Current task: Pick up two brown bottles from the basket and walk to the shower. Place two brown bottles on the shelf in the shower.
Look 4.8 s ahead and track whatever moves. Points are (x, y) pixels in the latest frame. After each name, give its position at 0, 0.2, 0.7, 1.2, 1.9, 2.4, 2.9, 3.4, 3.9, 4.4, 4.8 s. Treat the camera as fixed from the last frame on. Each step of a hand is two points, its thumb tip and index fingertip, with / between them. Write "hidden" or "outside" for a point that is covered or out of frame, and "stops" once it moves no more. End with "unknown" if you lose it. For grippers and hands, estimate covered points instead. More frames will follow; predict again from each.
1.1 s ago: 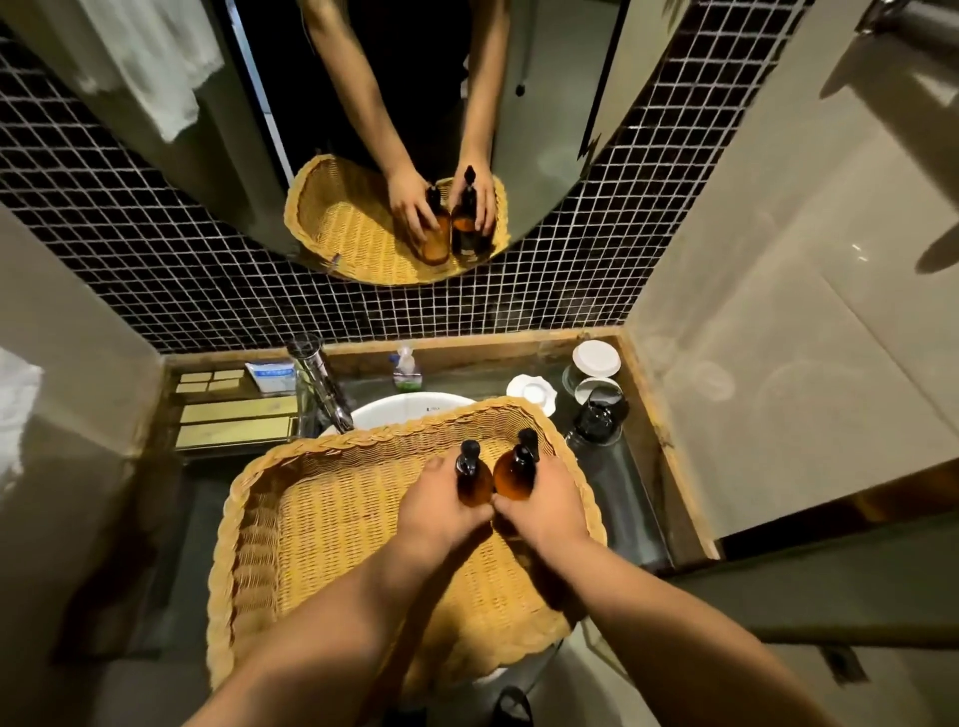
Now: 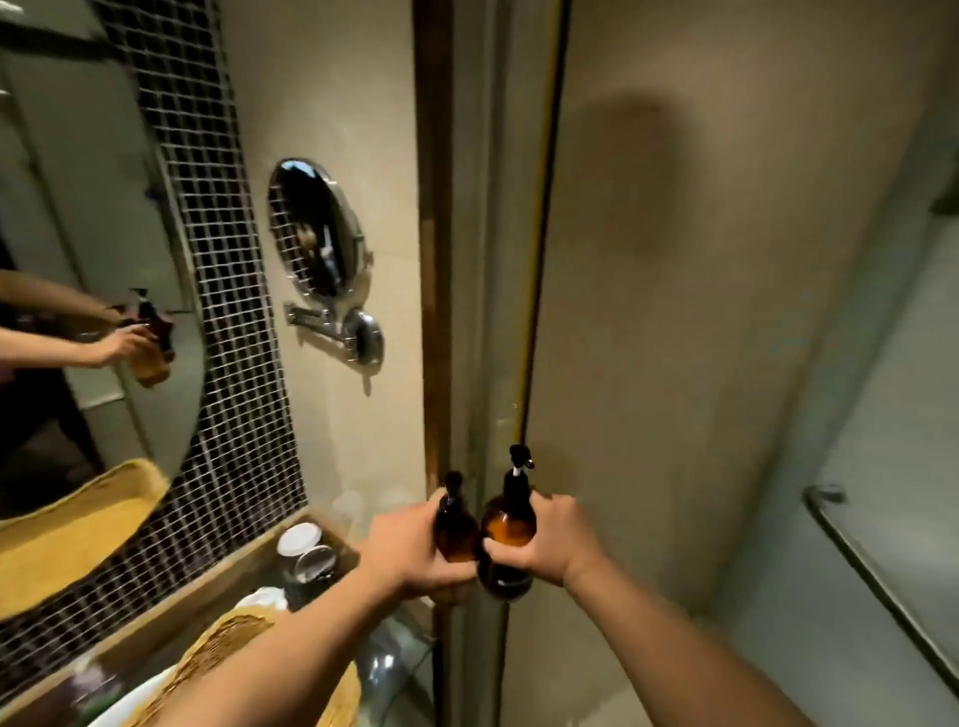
brown pump bottle with yellow label: (456, 534) (570, 566) (698, 489) (674, 415) (596, 356) (504, 317) (444, 304) (423, 322) (412, 329) stops
brown pump bottle with dark label: (508, 537) (630, 556) (758, 490) (715, 406) (623, 348) (524, 307) (462, 296) (435, 318) (430, 324) stops
left hand: (484, 562)/(454, 519) (604, 577)/(577, 519) (731, 502)/(700, 470) (697, 420)/(675, 395) (615, 355)/(596, 346) (519, 312)/(495, 311) (459, 297)/(431, 292) (435, 317)/(414, 315) (420, 334)/(392, 314) (429, 353)/(419, 316) (429, 356)/(420, 319)
right hand: (483, 541)/(518, 521) (599, 553)/(635, 532) (724, 476)/(754, 468) (695, 402)/(708, 387) (611, 348)/(617, 341) (519, 307)/(515, 299) (462, 296)/(446, 284) (433, 320)/(421, 306) (427, 327)/(420, 301) (445, 355)/(427, 314) (437, 351)/(420, 317)

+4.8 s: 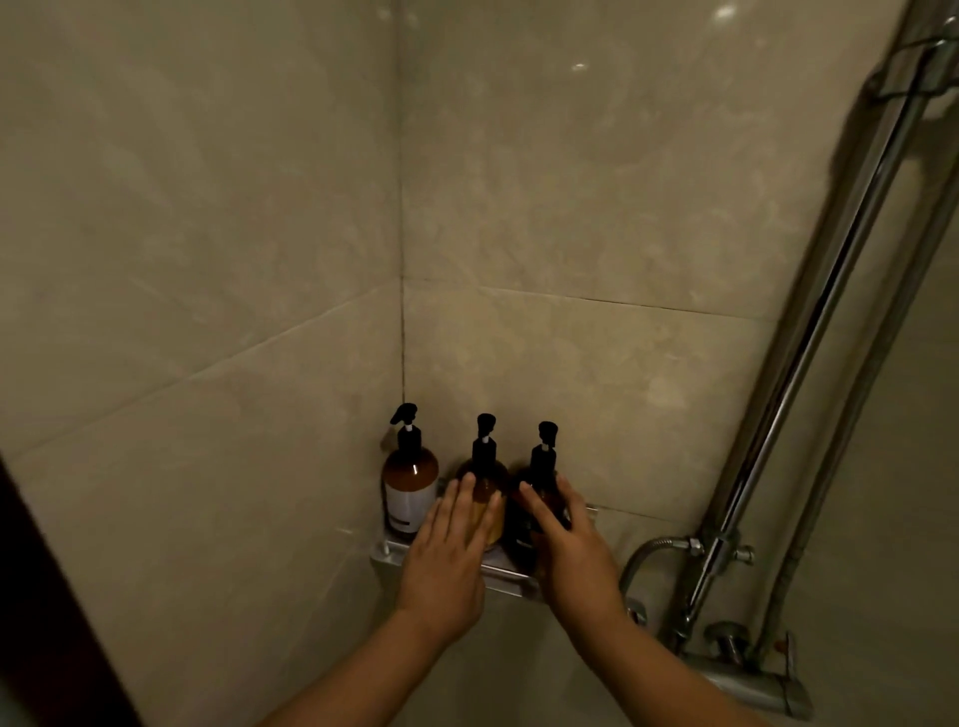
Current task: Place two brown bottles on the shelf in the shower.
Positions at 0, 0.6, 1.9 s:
brown pump bottle with dark label: (538, 505) (517, 504) (519, 501)
left hand: (479, 561)/(488, 488) (443, 557)/(451, 482) (471, 551)/(474, 471)
right hand: (536, 563)/(525, 484) (521, 546)/(507, 477) (507, 545)/(505, 471)

